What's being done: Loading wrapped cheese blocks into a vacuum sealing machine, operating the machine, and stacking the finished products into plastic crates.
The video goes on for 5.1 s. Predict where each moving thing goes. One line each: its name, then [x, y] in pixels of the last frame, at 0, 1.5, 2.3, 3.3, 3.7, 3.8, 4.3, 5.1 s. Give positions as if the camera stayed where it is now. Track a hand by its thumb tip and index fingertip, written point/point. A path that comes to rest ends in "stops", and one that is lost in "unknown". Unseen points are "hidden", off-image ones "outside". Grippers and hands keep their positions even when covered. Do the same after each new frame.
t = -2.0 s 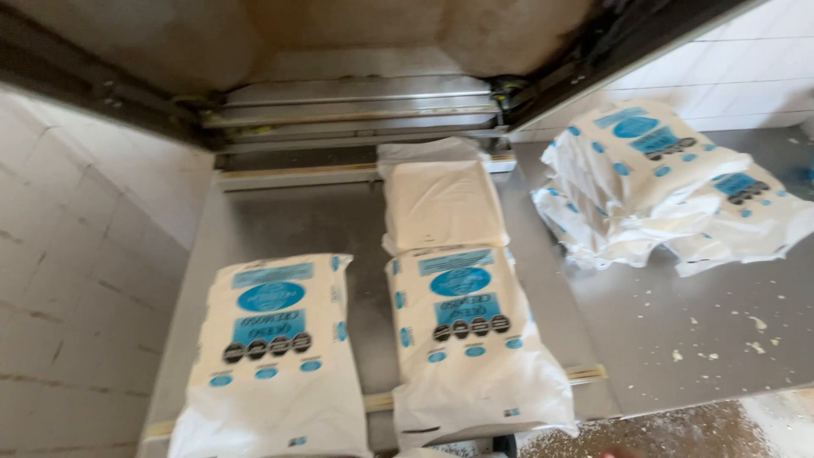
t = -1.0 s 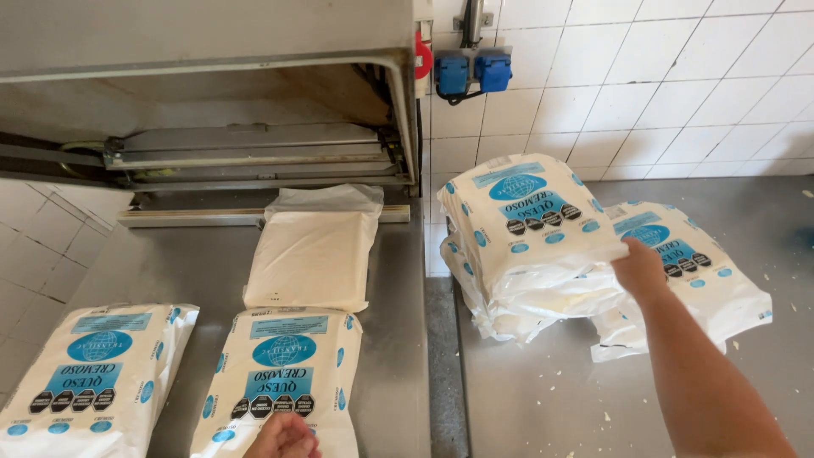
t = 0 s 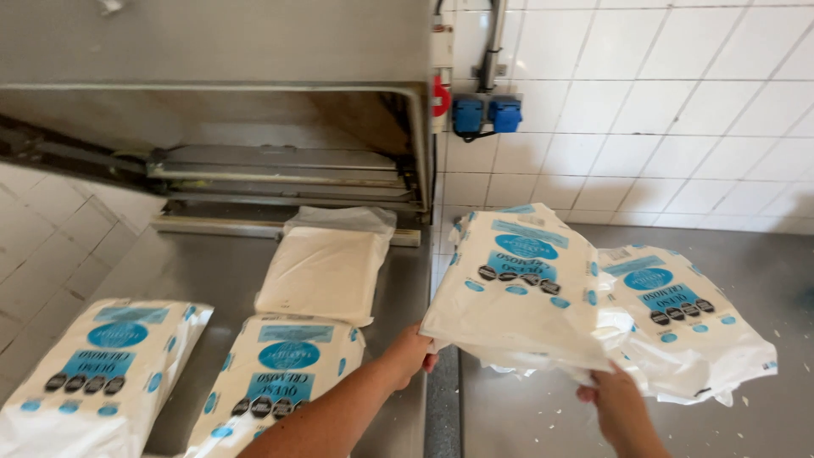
cheese block in loose printed bag: [521, 277] [127, 319] [189, 325] [136, 318] [135, 312] [152, 299] [194, 236] [212, 264]
left hand: [431, 340]/[440, 343] outside [119, 261]/[129, 265] [7, 348]/[22, 380] outside/[19, 371] outside/[13, 302] [138, 185]/[134, 201] [181, 202]/[172, 196]

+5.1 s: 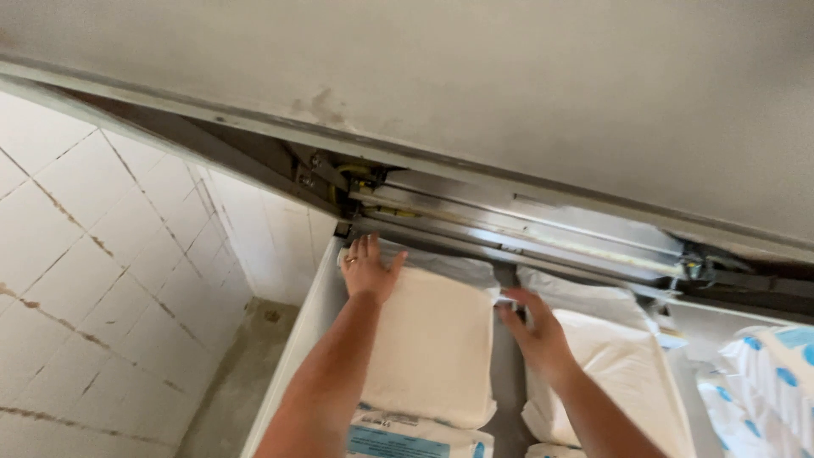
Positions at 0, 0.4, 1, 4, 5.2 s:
steel vacuum sealer lid: [509, 127] [509, 127] [602, 232] hidden hidden
left hand: [402, 255]/[375, 238] outside/[408, 453] outside unknown

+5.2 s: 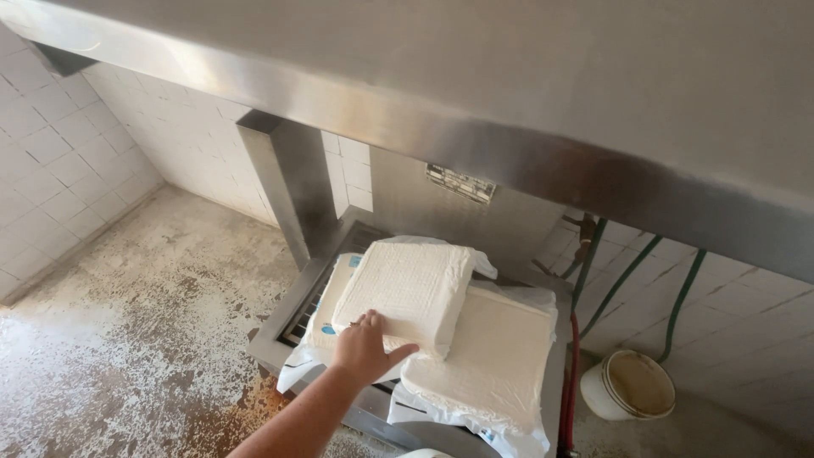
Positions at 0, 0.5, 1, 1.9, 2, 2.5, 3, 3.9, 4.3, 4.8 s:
wrapped cheese block with blue label: [407, 293] [407, 293] [407, 293] [405, 310] [406, 316] [381, 339] stops
left hand: [420, 347]/[381, 328] [420, 352]/[376, 331] [416, 345]/[370, 332] [411, 367]/[376, 335] [403, 375]/[375, 349] [319, 412]/[304, 372] [303, 423]/[302, 374] [305, 423]/[300, 374] [316, 426]/[301, 378] [313, 425]/[300, 371]

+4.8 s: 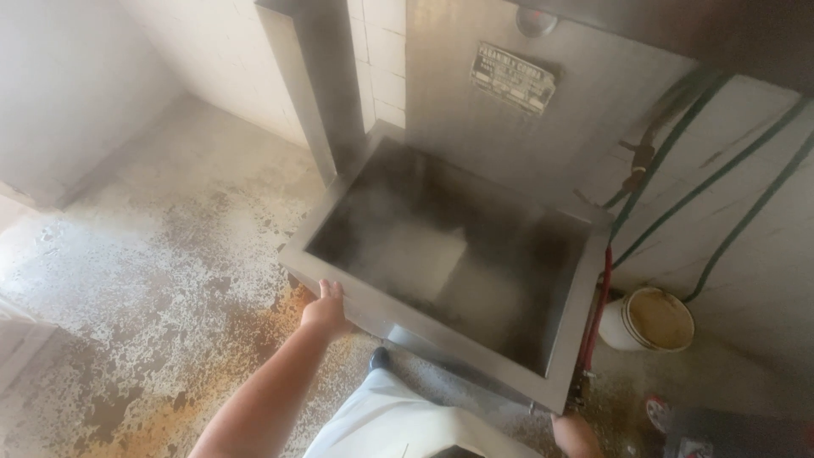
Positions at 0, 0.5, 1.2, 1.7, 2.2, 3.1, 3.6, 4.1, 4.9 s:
wrapped cheese block with blue label: [417, 260] [417, 260] [417, 260] [417, 260] [417, 260] [417, 260] [394, 198] [403, 218] [319, 169]
left hand: [348, 329]/[335, 281] [351, 329]/[338, 283] [349, 328]/[337, 283] [355, 333]/[334, 288] [350, 331]/[336, 287] [340, 238]/[346, 232] [381, 206]/[378, 178] [378, 204]/[377, 194] [310, 155]/[308, 166]
right hand: [552, 411]/[552, 439] [554, 417]/[549, 428] [557, 411]/[560, 421] unknown

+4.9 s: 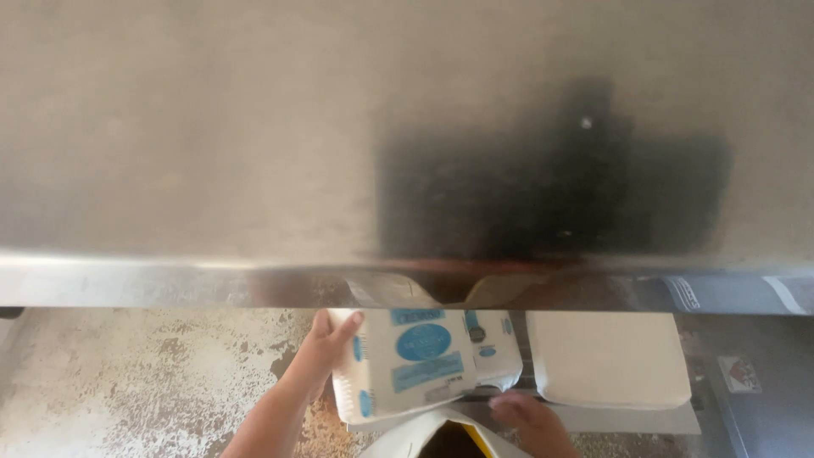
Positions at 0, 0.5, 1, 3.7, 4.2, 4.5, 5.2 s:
wrapped cheese block with blue label: [410, 346] [466, 337] [493, 331] [635, 395] stops
wrapped cheese block with blue label: [607, 350] [610, 352] [623, 358] [732, 374] [748, 410] stops
dip tank control lever: hidden hidden hidden [673, 402] [669, 408] [670, 411] [678, 418]
left hand: [364, 318]/[354, 325] [421, 322]/[391, 313] [452, 311]/[423, 286] [589, 388]/[577, 345] [570, 415]/[554, 375] [489, 421]/[462, 385] [403, 445]/[371, 417]
right hand: [496, 406]/[491, 408] [668, 380]/[651, 382] [665, 410]/[673, 376] [668, 402]/[664, 422] [677, 402]/[655, 424] [671, 404]/[654, 421] [682, 411]/[669, 406]

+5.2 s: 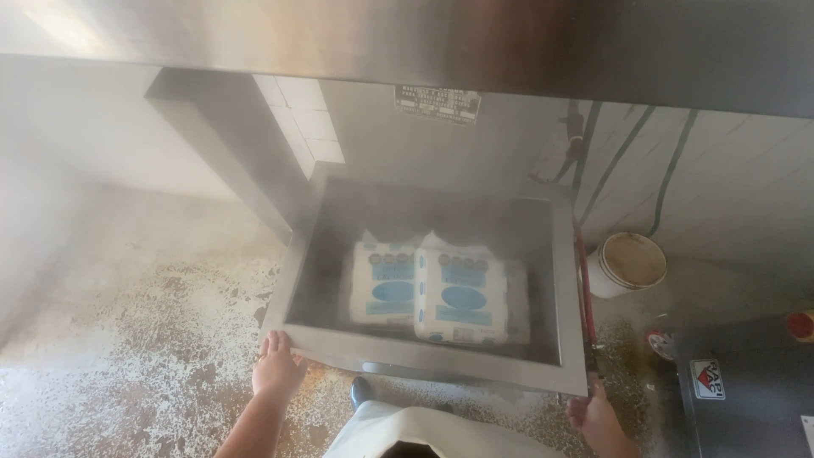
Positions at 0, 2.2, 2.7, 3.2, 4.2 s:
left hand: [302, 358]/[280, 331] [285, 349]/[266, 322] [366, 337]/[363, 304] [386, 351]/[386, 315] [385, 348]/[381, 317]

